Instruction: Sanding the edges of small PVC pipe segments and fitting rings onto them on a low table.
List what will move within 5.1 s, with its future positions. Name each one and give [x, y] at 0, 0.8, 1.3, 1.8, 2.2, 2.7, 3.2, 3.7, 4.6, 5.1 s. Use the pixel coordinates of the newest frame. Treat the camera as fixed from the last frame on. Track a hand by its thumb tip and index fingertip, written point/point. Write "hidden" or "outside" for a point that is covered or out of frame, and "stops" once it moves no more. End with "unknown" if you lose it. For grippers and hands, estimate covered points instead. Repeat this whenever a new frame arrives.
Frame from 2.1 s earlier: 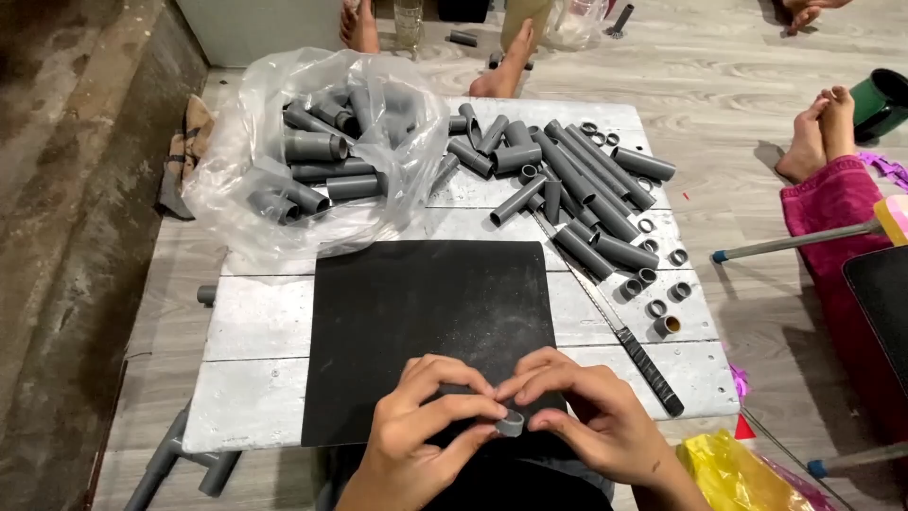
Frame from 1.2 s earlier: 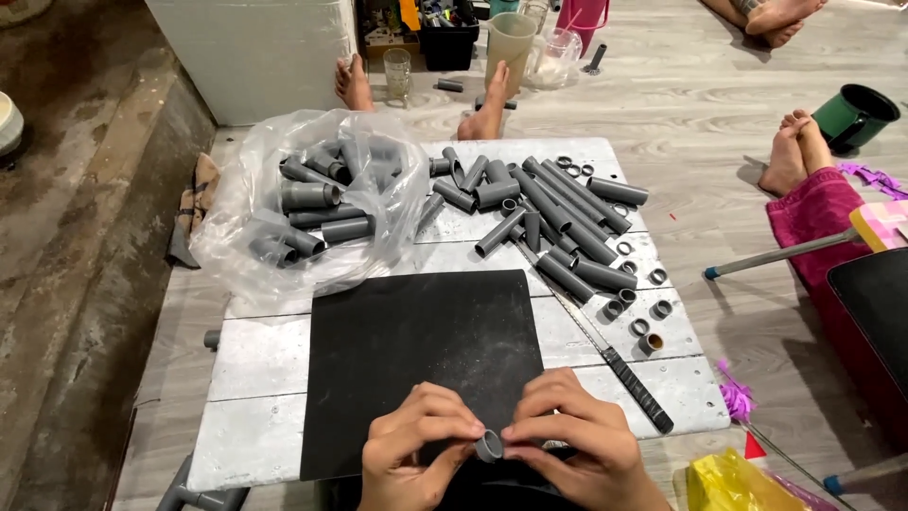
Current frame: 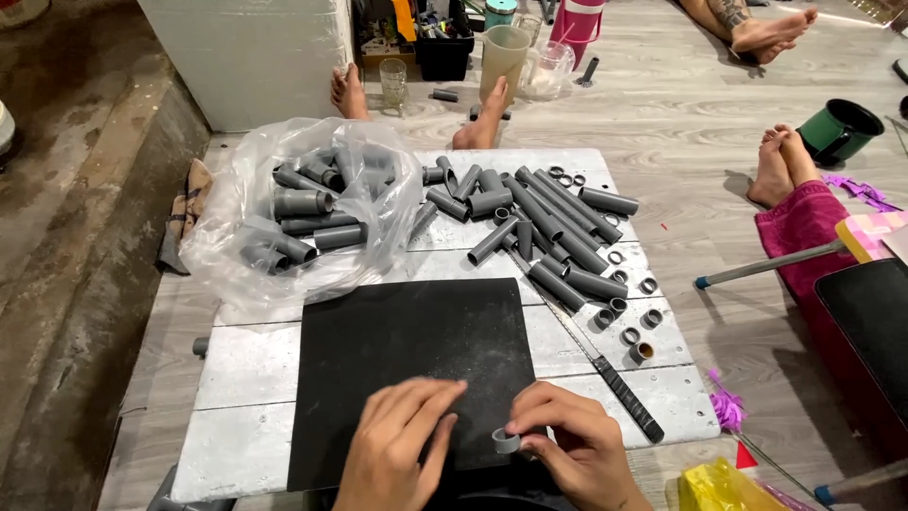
small gray PVC ring: [506, 440] [522, 414] [510, 398] [519, 358] [518, 359] [526, 339] [517, 339] [508, 346] [506, 336] [507, 349]
black sandpaper sheet: [411, 380] [401, 380] [392, 402] [394, 400] [394, 401] [397, 403] stops
left hand: [449, 423]/[460, 387] [471, 422]/[449, 367] [471, 421]/[445, 353] [470, 421]/[450, 357] stops
right hand: [513, 440]/[510, 437] [531, 436]/[521, 416] [521, 408]/[512, 397] [521, 371]/[532, 366] [522, 369]/[532, 361] [537, 351]/[543, 346] [523, 351]/[534, 345] [519, 359]/[516, 353] [514, 347]/[507, 340] [512, 353]/[506, 348]

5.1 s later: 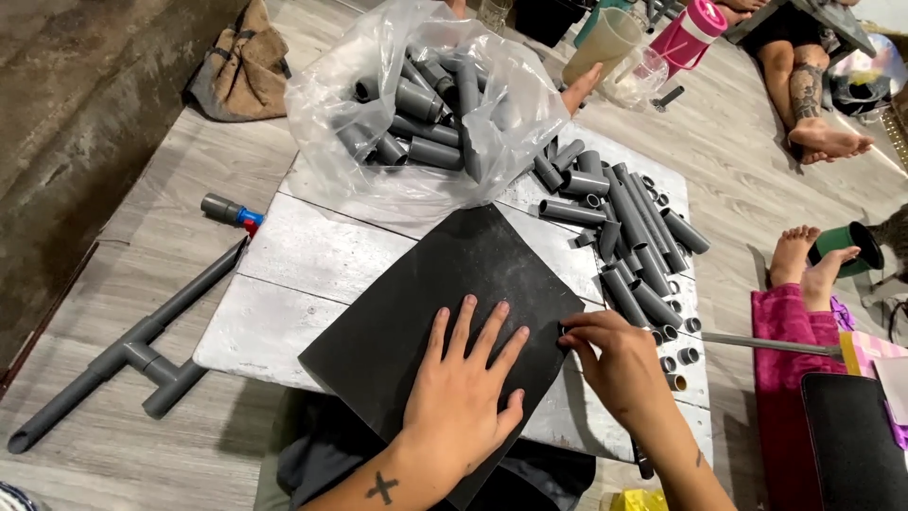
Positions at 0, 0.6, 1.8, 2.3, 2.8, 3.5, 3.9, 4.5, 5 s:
small gray PVC ring: [565, 335] [582, 307] [593, 385] [596, 392] [567, 332] [545, 295] [543, 302] [543, 306] [542, 318]
black sandpaper sheet: [450, 349] [442, 349] [503, 360] [503, 360] [469, 363] [457, 383] stops
left hand: [518, 395]/[522, 329] [515, 395]/[514, 328] [587, 393]/[609, 373] [575, 390]/[606, 378] [518, 349]/[518, 284] [508, 375]/[504, 283] [517, 374]/[513, 283] stops
right hand: [569, 341]/[564, 334] [585, 311]/[584, 306] [584, 398]/[590, 388] [592, 402]/[602, 383] [569, 353]/[574, 346] [555, 325]/[547, 309] [546, 318]/[545, 308] [553, 331]/[542, 313] [552, 339]/[539, 328]

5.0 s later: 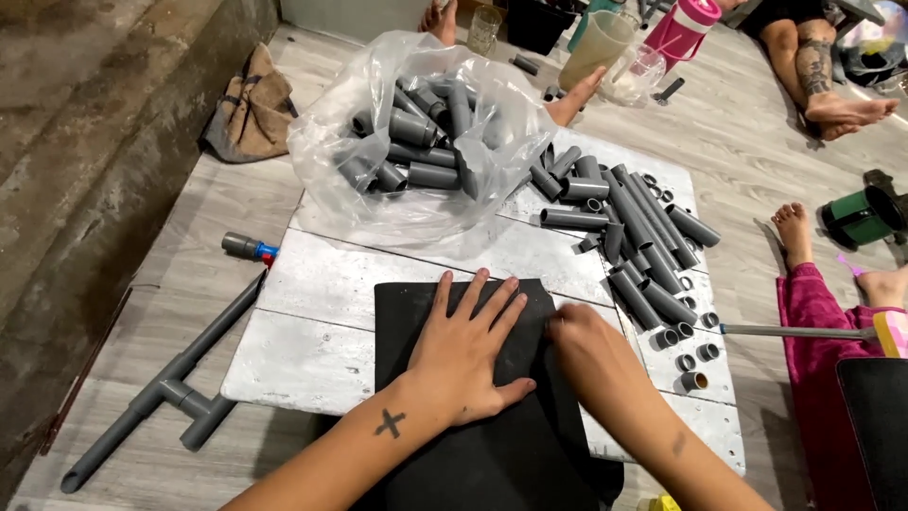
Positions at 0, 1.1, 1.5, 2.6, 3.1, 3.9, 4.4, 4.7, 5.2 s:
small gray PVC ring: [550, 326] [552, 340] [553, 361] [540, 371] [539, 370] [542, 343] [537, 371] [544, 323] [541, 332]
black sandpaper sheet: [477, 396] [476, 395] [452, 380] [437, 368] [437, 369] [440, 371] [447, 368] stops
left hand: [529, 382]/[518, 295] [529, 381]/[527, 295] [504, 365]/[521, 296] [514, 390]/[527, 322] [514, 391]/[526, 323] [513, 400]/[534, 324] [512, 405]/[531, 312] stops
right hand: [562, 346]/[549, 337] [558, 358]/[553, 345] [555, 380]/[553, 365] [559, 407]/[534, 375] [558, 403]/[530, 371] [556, 372]/[534, 346] [543, 396]/[527, 369] [557, 353]/[539, 327] [549, 358]/[533, 333]

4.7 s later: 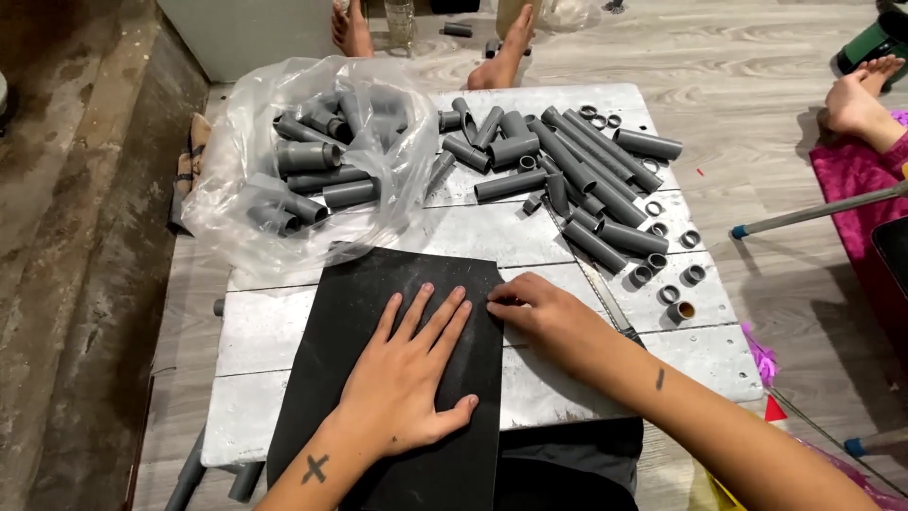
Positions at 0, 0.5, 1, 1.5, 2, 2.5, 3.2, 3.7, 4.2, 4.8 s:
small gray PVC ring: [495, 302] [493, 313] [491, 355] [482, 378] [511, 332] [519, 404] [507, 352] [494, 376] [496, 402] [505, 356]
left hand: [473, 399]/[465, 301] [474, 400]/[464, 302] [474, 400]/[466, 300] [474, 400]/[466, 300] [471, 386]/[461, 291] [503, 418]/[509, 392] [470, 383]/[454, 331] stops
right hand: [517, 328]/[490, 308] [508, 336]/[484, 316] [506, 377]/[483, 356] [502, 400]/[478, 382] [525, 342]/[508, 334] [543, 402]/[532, 411] [525, 378]/[507, 364] [515, 399]/[491, 375] [515, 428]/[493, 411] [513, 376]/[502, 362]

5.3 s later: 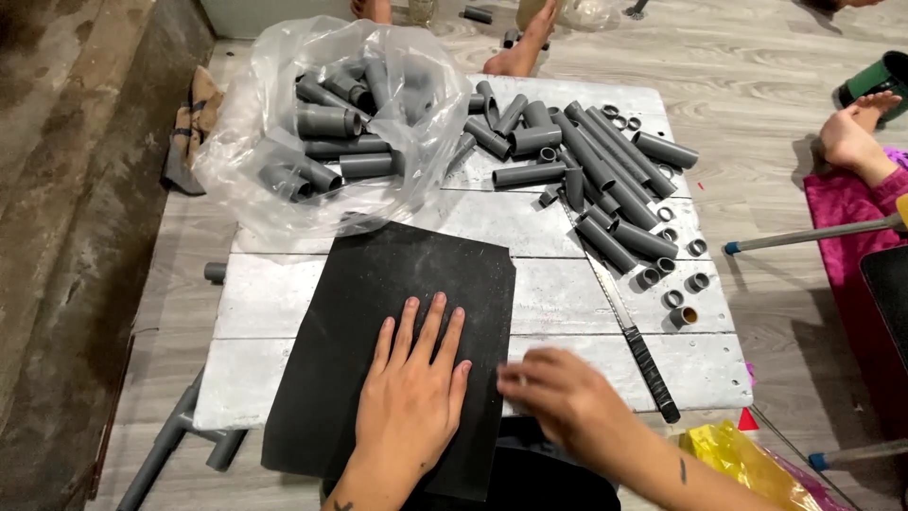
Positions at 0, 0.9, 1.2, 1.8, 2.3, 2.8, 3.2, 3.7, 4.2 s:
small gray PVC ring: [504, 379] [512, 378] [485, 413] [495, 378] [509, 350] [490, 376] [513, 334] [489, 360] [472, 389]
black sandpaper sheet: [396, 356] [395, 351] [387, 355] [382, 350] [380, 354] stops
left hand: [467, 367]/[456, 311] [463, 369]/[463, 314] [452, 370]/[461, 320] [446, 372]/[455, 320] stops
right hand: [514, 401]/[498, 387] [519, 396]/[504, 384] [495, 437]/[482, 417] [505, 402]/[490, 387] [515, 369]/[503, 356] [499, 402]/[486, 382] [520, 346]/[508, 341] [494, 378]/[486, 365] [487, 413]/[467, 393]

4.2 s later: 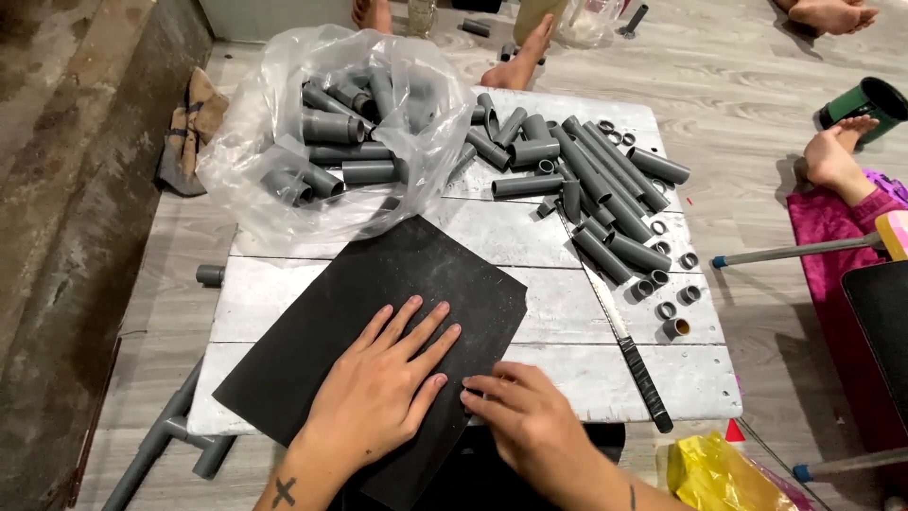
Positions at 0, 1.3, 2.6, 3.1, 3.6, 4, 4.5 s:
small gray PVC ring: [470, 392] [466, 397] [539, 325] [540, 390] [539, 412] [533, 415] [550, 402]
black sandpaper sheet: [377, 361] [382, 355] [380, 354] [394, 353] stops
left hand: [441, 379]/[453, 327] [443, 378]/[457, 326] [445, 377]/[457, 326] [485, 404]/[495, 356] [530, 425]/[535, 405] [528, 426]/[527, 410] [542, 407]/[544, 392]
right hand: [485, 416]/[465, 395] [483, 417]/[461, 402] [541, 348]/[535, 325] [559, 398]/[546, 387] [562, 396]/[566, 385] [574, 382]/[591, 337] [552, 409]/[564, 402]

